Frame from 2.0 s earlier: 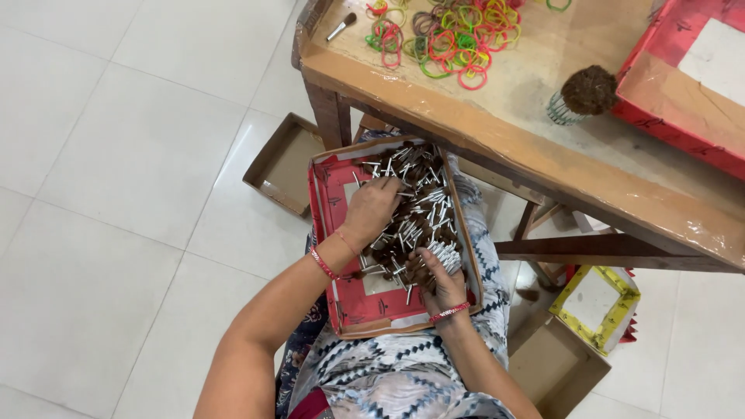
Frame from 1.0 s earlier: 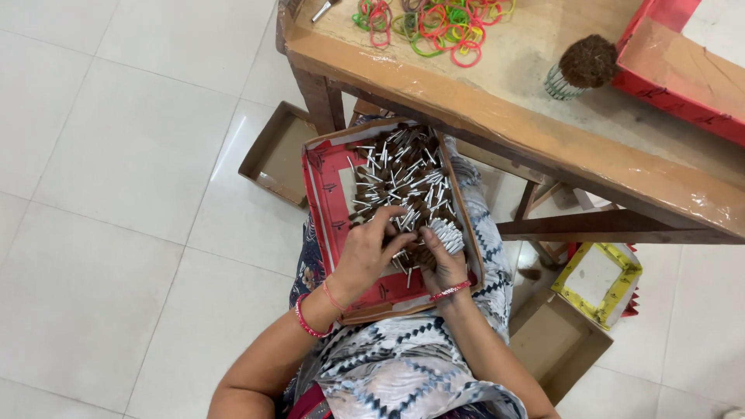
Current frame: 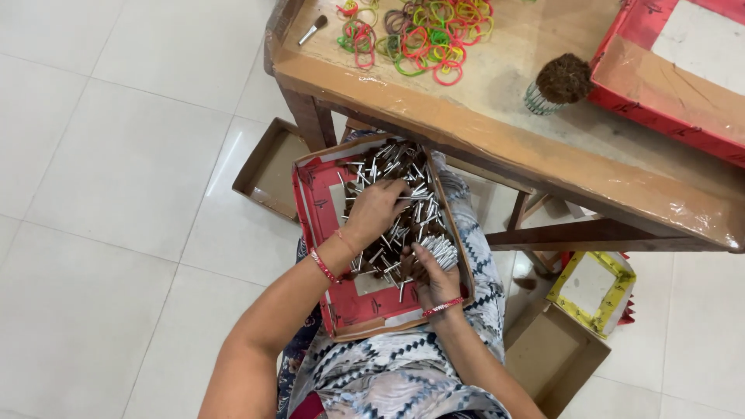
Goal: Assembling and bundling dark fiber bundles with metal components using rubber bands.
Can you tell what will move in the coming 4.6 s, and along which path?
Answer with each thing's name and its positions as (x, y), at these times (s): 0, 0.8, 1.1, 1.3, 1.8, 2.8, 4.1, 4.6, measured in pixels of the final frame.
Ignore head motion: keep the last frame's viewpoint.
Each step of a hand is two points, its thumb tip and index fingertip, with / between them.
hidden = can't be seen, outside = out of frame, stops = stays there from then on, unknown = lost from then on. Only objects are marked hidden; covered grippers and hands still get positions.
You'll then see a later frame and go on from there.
bundle of brown brush heads with metal ferrules: (431, 256) (427, 254) (425, 258) (425, 258) (420, 260) (428, 244) stops
left hand: (407, 207)/(404, 194) (409, 237)/(410, 229) (417, 294)/(427, 218) (407, 284)/(431, 232) (417, 283)/(431, 238) (404, 253)/(405, 241) (418, 279)/(408, 238) (405, 257)/(404, 247)
right hand: (419, 251)/(421, 240) (415, 254)/(416, 241) (418, 254)/(418, 240) (414, 259)/(412, 245) (414, 268)/(412, 255) (420, 237)/(421, 228) (435, 227)/(426, 228) (422, 238)/(418, 227)

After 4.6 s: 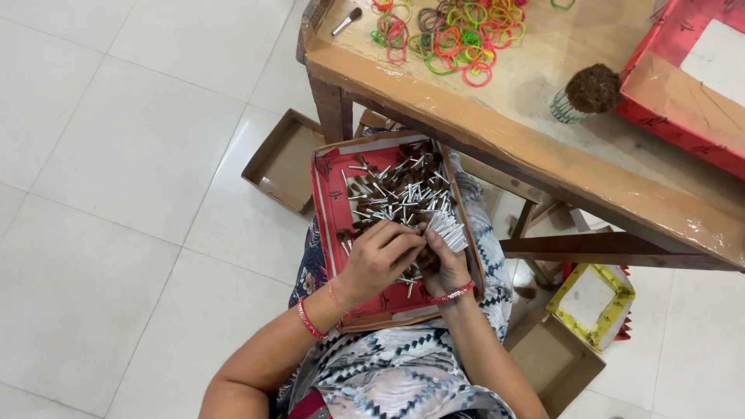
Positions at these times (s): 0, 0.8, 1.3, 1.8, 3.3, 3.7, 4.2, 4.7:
bundle of brown brush heads with metal ferrules: (442, 236) (430, 259) (434, 239) (441, 244) (440, 240) (443, 238) (432, 248) (448, 228)
left hand: (418, 251)/(418, 241) (390, 184)/(393, 172) (420, 252)/(421, 241) (397, 194)/(392, 186) (417, 228)/(416, 215) (424, 261)/(427, 234) (427, 283)/(456, 212) (432, 259)/(418, 231)
right hand: (433, 235)/(429, 224) (416, 265)/(412, 260) (434, 232)/(425, 232) (429, 241)/(433, 231) (427, 240)/(428, 222) (438, 238)/(428, 230) (418, 250)/(416, 229) (453, 214)/(443, 212)

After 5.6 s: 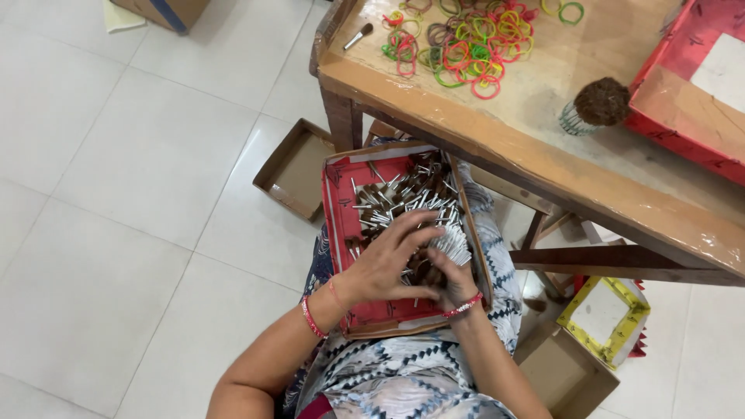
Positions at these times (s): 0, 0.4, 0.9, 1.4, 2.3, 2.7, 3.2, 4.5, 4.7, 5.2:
bundle of brown brush heads with metal ferrules: (442, 251) (433, 274) (436, 267) (436, 243) (438, 271) (433, 257) (443, 256) (441, 249) (438, 265) (437, 265)
left hand: (438, 293)/(441, 228) (420, 297)/(446, 262) (362, 202)/(375, 194) (410, 250)/(414, 235) (420, 296)/(451, 256) (366, 206)/(374, 192) (393, 192)/(387, 184) (439, 284)/(456, 216) (431, 292)/(467, 237) (416, 198)/(406, 188)
right hand: (432, 253)/(431, 233) (419, 278)/(418, 257) (426, 268)/(422, 259) (422, 241)/(426, 230) (420, 276)/(421, 257) (423, 256)/(419, 253) (436, 255)/(429, 249) (427, 259)/(429, 231) (419, 274)/(419, 243) (424, 270)/(421, 262)

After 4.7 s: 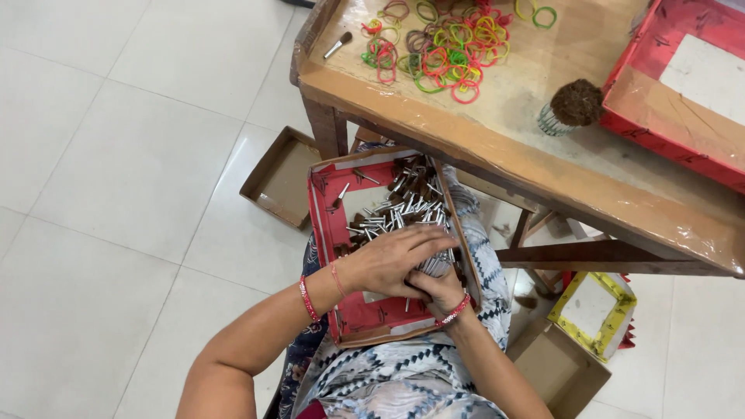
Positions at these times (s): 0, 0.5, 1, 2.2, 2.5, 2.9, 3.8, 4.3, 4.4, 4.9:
bundle of brown brush heads with metal ferrules: (431, 267) (430, 266) (440, 261) (434, 250) (427, 248) (438, 248) (431, 273) (432, 276) (437, 266) (414, 290)
left hand: (424, 293)/(456, 238) (407, 200)/(396, 190) (399, 200)/(393, 195) (411, 251)/(431, 223) (406, 246)/(421, 214) (424, 271)/(428, 240) (419, 298)/(452, 261) (420, 299)/(452, 267) (428, 302)/(459, 260) (417, 42)/(434, 17)
right hand: (412, 276)/(412, 245) (418, 272)/(415, 264) (429, 259)/(426, 250) (410, 258)/(417, 238) (407, 259)/(412, 240) (428, 254)/(421, 242) (410, 273)/(415, 244) (416, 274)/(418, 252) (415, 268)/(418, 245) (399, 314)/(400, 288)

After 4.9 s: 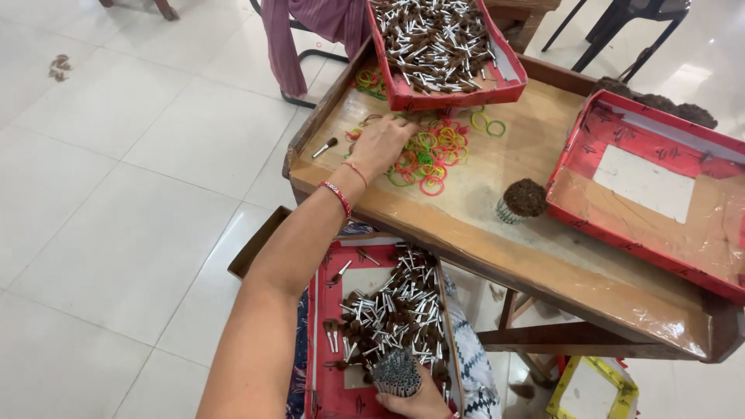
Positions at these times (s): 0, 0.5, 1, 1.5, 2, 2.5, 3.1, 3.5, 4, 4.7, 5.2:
bundle of brown brush heads with metal ferrules: (397, 372) (465, 292) (434, 316) (435, 315) (419, 328) (442, 316) (440, 342) (478, 261) (477, 190) (472, 184) (466, 177)
dark rubber band: hidden (427, 276) (395, 312) (385, 327) (398, 320) (413, 312) hidden hidden hidden hidden hidden
left hand: (401, 147)/(415, 130) (422, 277)/(424, 265) (386, 320)/(389, 308) (370, 320)/(381, 309) (432, 369)/(437, 298) (407, 338)/(420, 289) (420, 374)/(464, 332) (465, 275)/(486, 224) (432, 190)/(447, 157) (512, 137)/(509, 91) (471, 197)/(473, 167)
right hand: (381, 400)/(382, 370) (437, 305)/(455, 271) (409, 338)/(421, 297) (416, 339)/(419, 307) (417, 332)/(439, 290) (417, 334)/(439, 299) (413, 354)/(427, 307) (459, 284)/(461, 253) (478, 208)/(484, 177) (481, 208)/(500, 158) (488, 233)/(494, 212)

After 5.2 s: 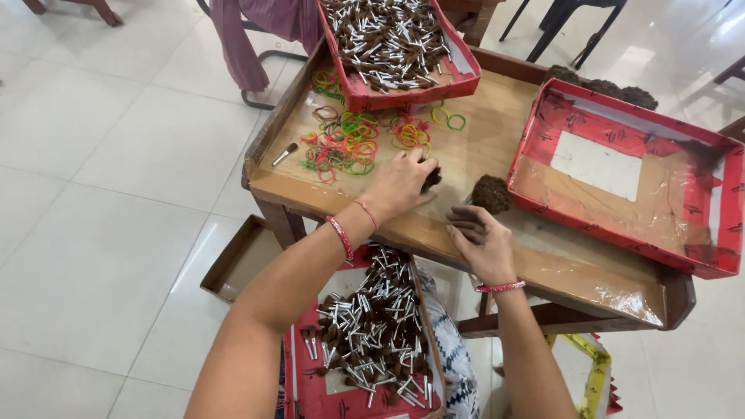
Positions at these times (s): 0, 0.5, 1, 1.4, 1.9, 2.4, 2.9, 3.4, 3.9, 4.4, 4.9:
bundle of brown brush heads with metal ferrules: (427, 178) (411, 183) (406, 193) (405, 191) (405, 189) (403, 174) (408, 184) (413, 184) (415, 151) (444, 176) (448, 172)
single brush head with metal ferrule: hidden (435, 197) (433, 205) (444, 207) (451, 206) (449, 215) (416, 197) hidden hidden hidden hidden
left hand: (433, 198)/(432, 169) (421, 208)/(424, 162) (449, 148)/(455, 111) (432, 188)/(431, 170) (416, 211)/(415, 173) (408, 194)/(416, 157) (419, 173)/(412, 175) (415, 168)/(411, 170) (426, 165)/(426, 133) (442, 193)/(455, 164) (454, 204)/(456, 145)
right hand: (452, 232)/(456, 211) (449, 233)/(454, 217) (444, 214)/(437, 201) (445, 217)/(446, 204) (451, 214)/(454, 203) (449, 218)/(451, 210) (418, 199)/(422, 197) (414, 192)/(419, 179) (452, 228)/(456, 219) (512, 241)/(522, 227) (619, 226)/(600, 224)

